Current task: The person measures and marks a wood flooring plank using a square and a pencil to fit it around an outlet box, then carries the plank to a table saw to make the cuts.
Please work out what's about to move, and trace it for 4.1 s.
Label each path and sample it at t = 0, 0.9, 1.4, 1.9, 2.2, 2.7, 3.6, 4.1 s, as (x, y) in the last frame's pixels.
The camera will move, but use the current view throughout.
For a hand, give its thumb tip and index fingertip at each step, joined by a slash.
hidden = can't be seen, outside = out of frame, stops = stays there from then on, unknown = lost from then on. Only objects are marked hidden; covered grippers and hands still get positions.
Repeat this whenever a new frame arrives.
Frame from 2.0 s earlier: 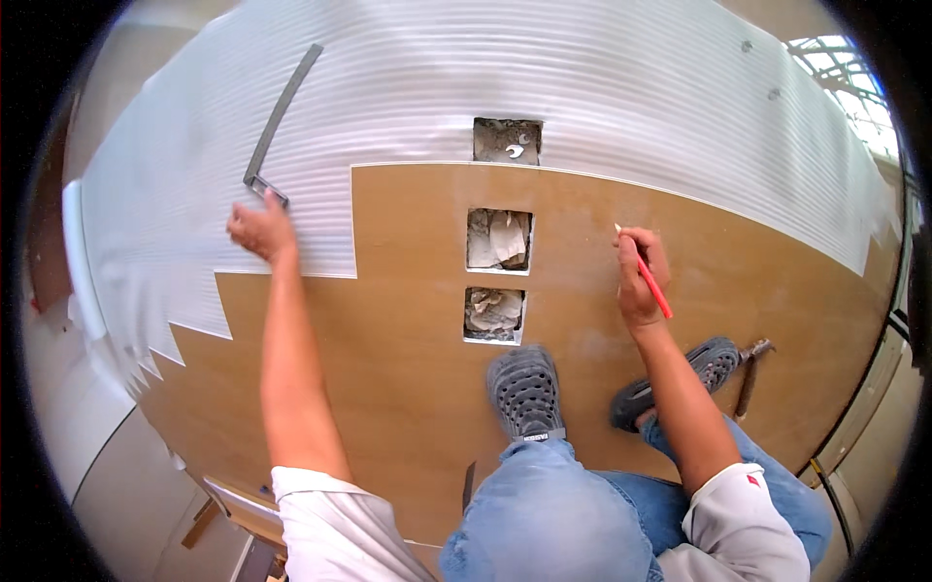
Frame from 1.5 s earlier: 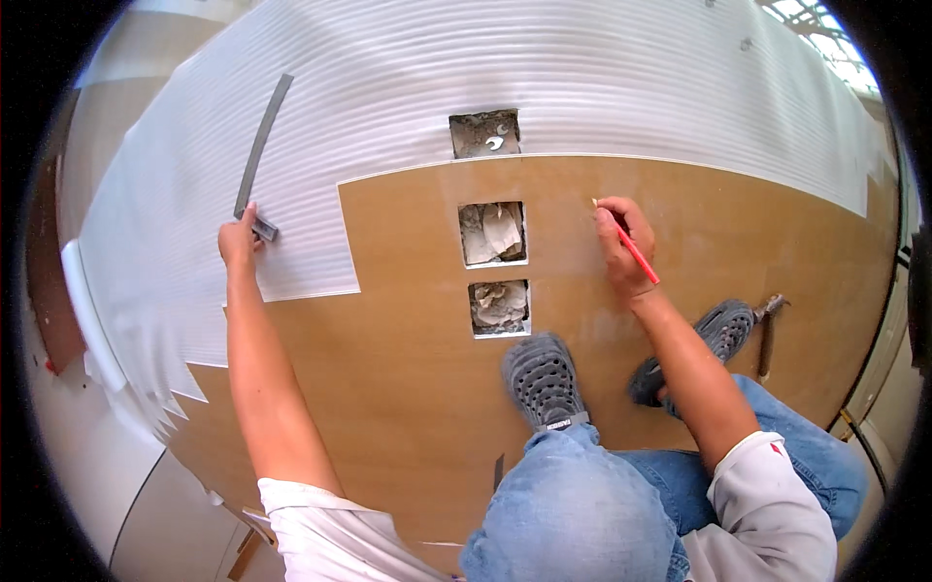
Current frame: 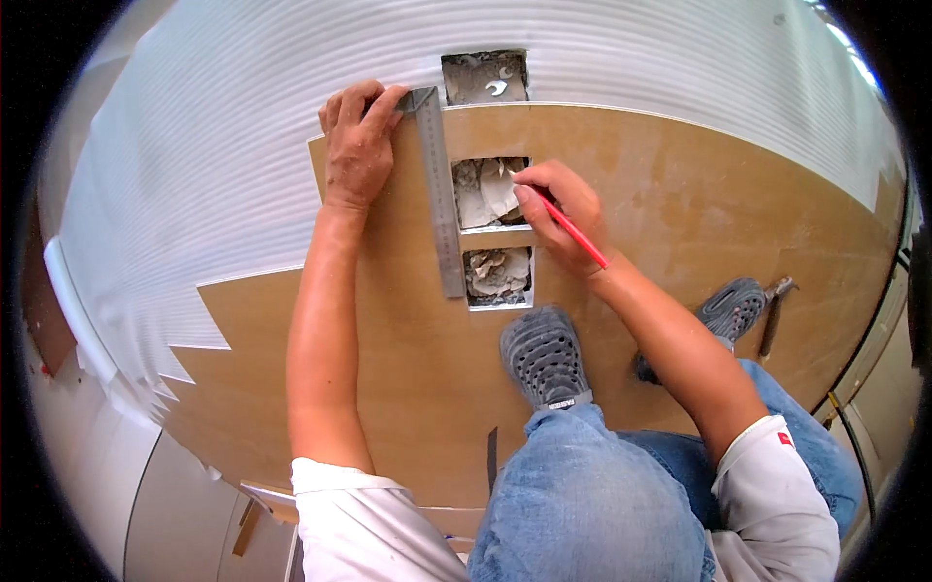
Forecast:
red carpenter pencil: (561, 221) (541, 210) (514, 198) (478, 168) (477, 169) (531, 164) (562, 169) (566, 175)
metal try square: (438, 182) (442, 184) (440, 185) (441, 184) (441, 184) (442, 186) (517, 180) (520, 181)
left hand: (393, 114)/(406, 89) (398, 114)/(409, 87) (395, 114)/(405, 87) (396, 115)/(406, 90) (395, 114)/(406, 90) (397, 115)/(408, 91) (476, 105)/(493, 77) (477, 105)/(494, 78)
right hand: (523, 192)/(523, 182) (501, 184)/(499, 168) (489, 176)/(488, 153) (450, 148)/(459, 126) (453, 148)/(459, 131) (500, 135)/(498, 128) (542, 138)/(547, 125) (543, 143)/(548, 135)

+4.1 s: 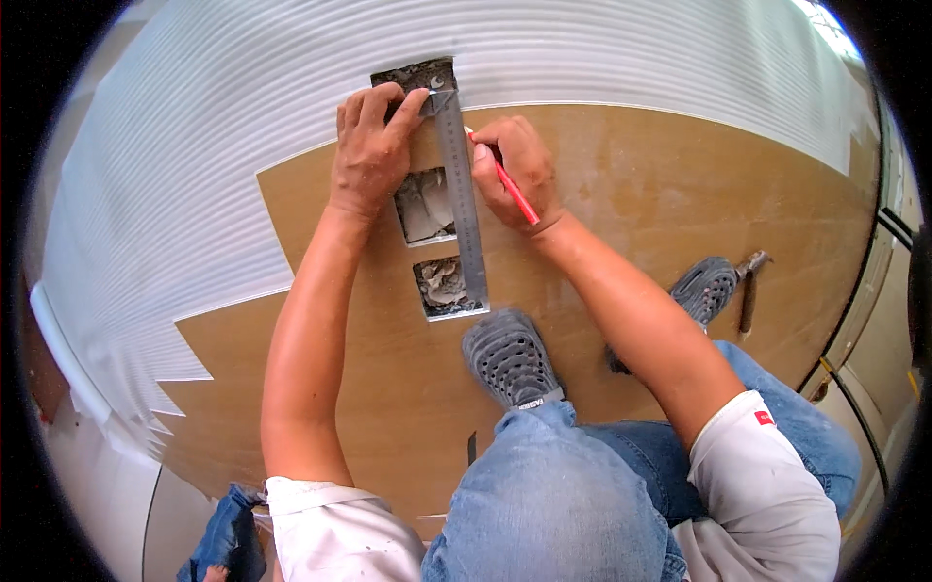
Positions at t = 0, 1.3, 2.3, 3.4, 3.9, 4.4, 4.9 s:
red carpenter pencil: (504, 178) (690, 79) outside (393, 47) (397, 44) (398, 49) (566, 8)
metal try square: (462, 189) (672, 27) outside (383, 27) (389, 23) (389, 25) outside
left hand: (412, 119)/(424, 90) (442, 167)/(427, 125) (379, 131)/(370, 101) (390, 104)/(382, 90) (390, 102)/(384, 89) (385, 101)/(383, 95) (333, 159)/(322, 140)
right hand: (478, 148)/(482, 140) (649, 42)/(637, 31) (383, 8)/(391, 7) (394, 32)/(403, 32) (395, 35)/(402, 33) (402, 37)/(404, 34) outside

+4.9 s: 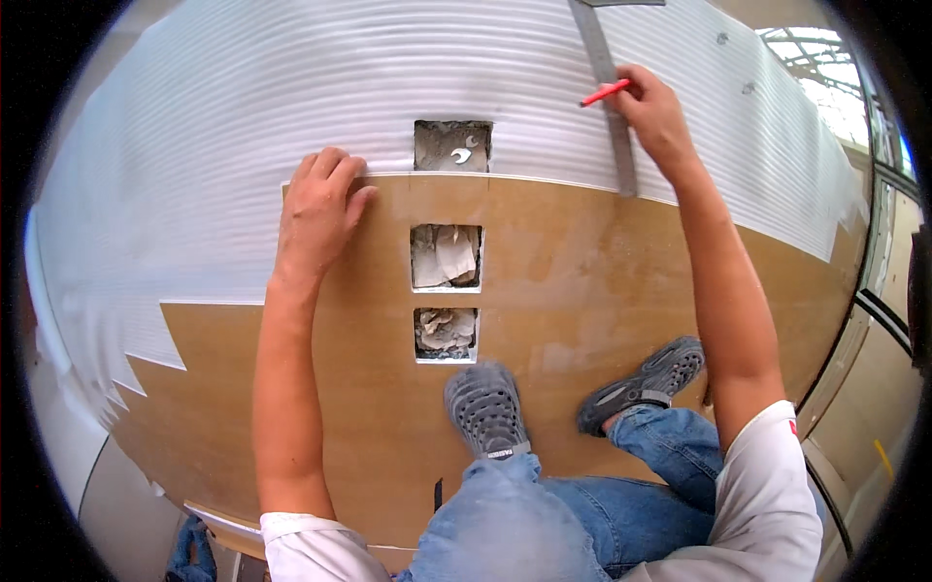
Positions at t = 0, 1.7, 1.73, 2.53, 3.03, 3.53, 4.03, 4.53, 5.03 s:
red carpenter pencil: (606, 93) (701, 206) (702, 207) (708, 224) (728, 378) (684, 382) (697, 383) stops
metal try square: (607, 80) (643, 93) stops
wood flooring plank with square cutout: (553, 250) (620, 258) (620, 257) (638, 265) (625, 259) (615, 236) (707, 257) (715, 257) (716, 271)
left hand: (366, 187)/(360, 167) (357, 204)/(341, 177) (355, 206)/(339, 178) (346, 195)/(327, 179) (435, 194)/(416, 171) (429, 197)/(411, 172) (402, 203)/(408, 172) (393, 213)/(403, 175) (427, 237)/(411, 193)
right hand: (609, 85)/(610, 76) (687, 184)/(695, 190) (692, 185)/(699, 191) (709, 221)/(713, 219) (721, 379)/(728, 376) (694, 368)/(699, 360) (768, 231)/(770, 232) (779, 221)/(773, 237) (791, 228)/(787, 238)

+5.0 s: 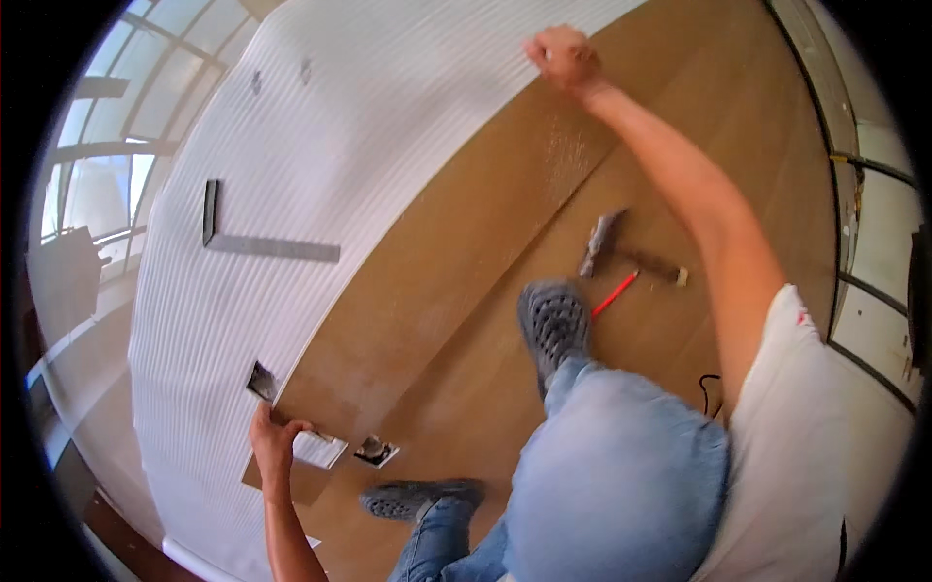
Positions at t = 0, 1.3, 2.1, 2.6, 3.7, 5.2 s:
red carpenter pencil: (616, 292) (616, 292) (616, 292) (616, 292) (619, 290) (491, 189)
wood flooring plank with square cutout: (430, 269) (405, 219) (397, 255) (421, 279) (432, 325) (428, 310)
left hand: (305, 426)/(277, 421) (263, 352)/(251, 376) (253, 408)/(255, 424) (282, 436)/(296, 440) (298, 489)/(291, 482) (303, 496)/(318, 502)
right hand: (526, 47)/(544, 55) (378, 364)/(409, 337) (389, 361)/(394, 366) (369, 275)/(388, 276) (593, 313)/(583, 296) (488, 197)/(487, 185)

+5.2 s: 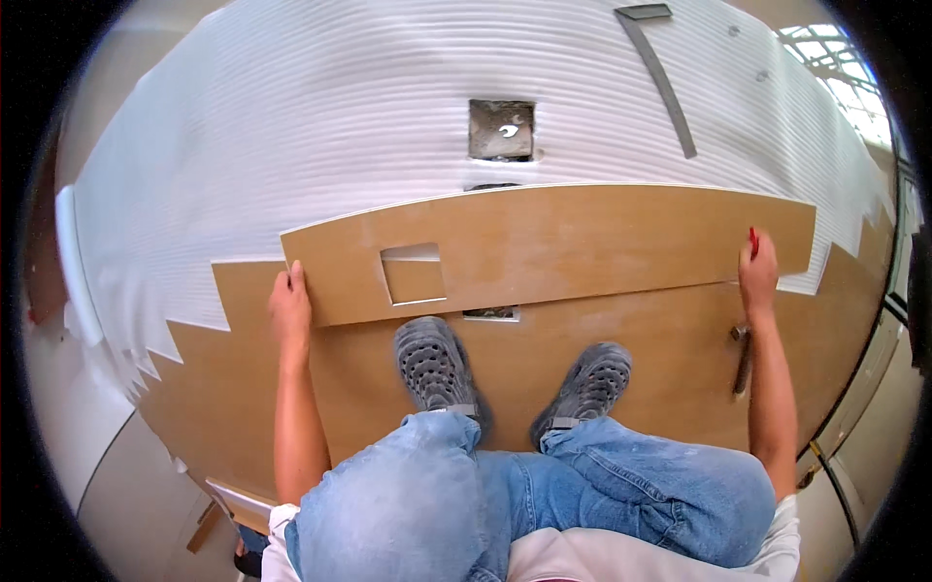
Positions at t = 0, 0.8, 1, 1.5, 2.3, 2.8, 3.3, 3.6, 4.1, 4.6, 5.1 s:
red carpenter pencil: (753, 242) (688, 102) (706, 124) (596, 264) (519, 203) (516, 184) (513, 174) (510, 172) (514, 163) (513, 172) (507, 162)
metal try square: (661, 79) (653, 70) (660, 71) (499, 285) (486, 255) (485, 239) (472, 247) (472, 230) (475, 221) stops
wood flooring plank with square cutout: (553, 244) (553, 246) (553, 244) (550, 241) (550, 241) (549, 269) (537, 269) stops
left hand: (296, 262)/(296, 286) (300, 266)/(295, 283) (299, 265)/(296, 283) (335, 298)/(319, 269) (507, 274)/(479, 246) (503, 266)/(475, 236) (489, 271)/(463, 243) (490, 256)/(464, 228) (497, 250)/(471, 221) stops
right hand: (750, 243)/(752, 238) (673, 120)/(682, 118) (678, 121)/(682, 125) (612, 259)/(603, 255) (526, 194)/(519, 183) (518, 184)/(512, 167) (506, 177)/(507, 162) (506, 177)/(502, 163) (507, 177)/(504, 162) (504, 177)/(500, 160) (496, 177)/(501, 157)

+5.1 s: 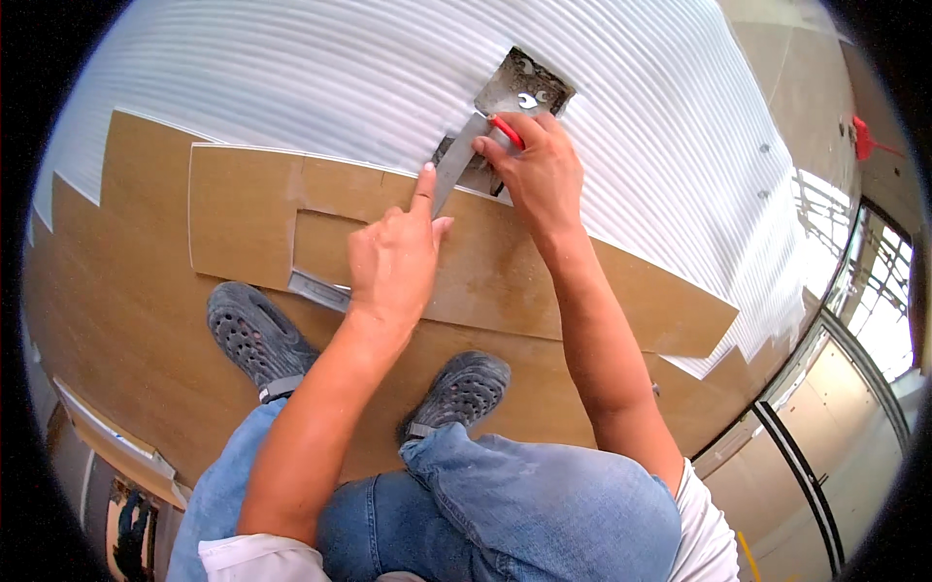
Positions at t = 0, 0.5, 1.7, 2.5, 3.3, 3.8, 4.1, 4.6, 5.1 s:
red carpenter pencil: (508, 132) (505, 125) (505, 116) (583, 132) (528, 158) (526, 160) (526, 159) (551, 154) (562, 179)
metal try square: (444, 180) (455, 158) stops
left hand: (442, 218)/(428, 169) (458, 180)/(450, 136) (458, 176)/(446, 132) (458, 176)/(451, 135) stops
right hand: (481, 142)/(498, 124) (478, 142)/(497, 125) (476, 141)/(502, 129) (558, 101)/(523, 96) (483, 142)/(490, 136) (480, 146)/(487, 139) (480, 147)/(487, 139) (500, 130)/(504, 129) (540, 139)/(546, 128)

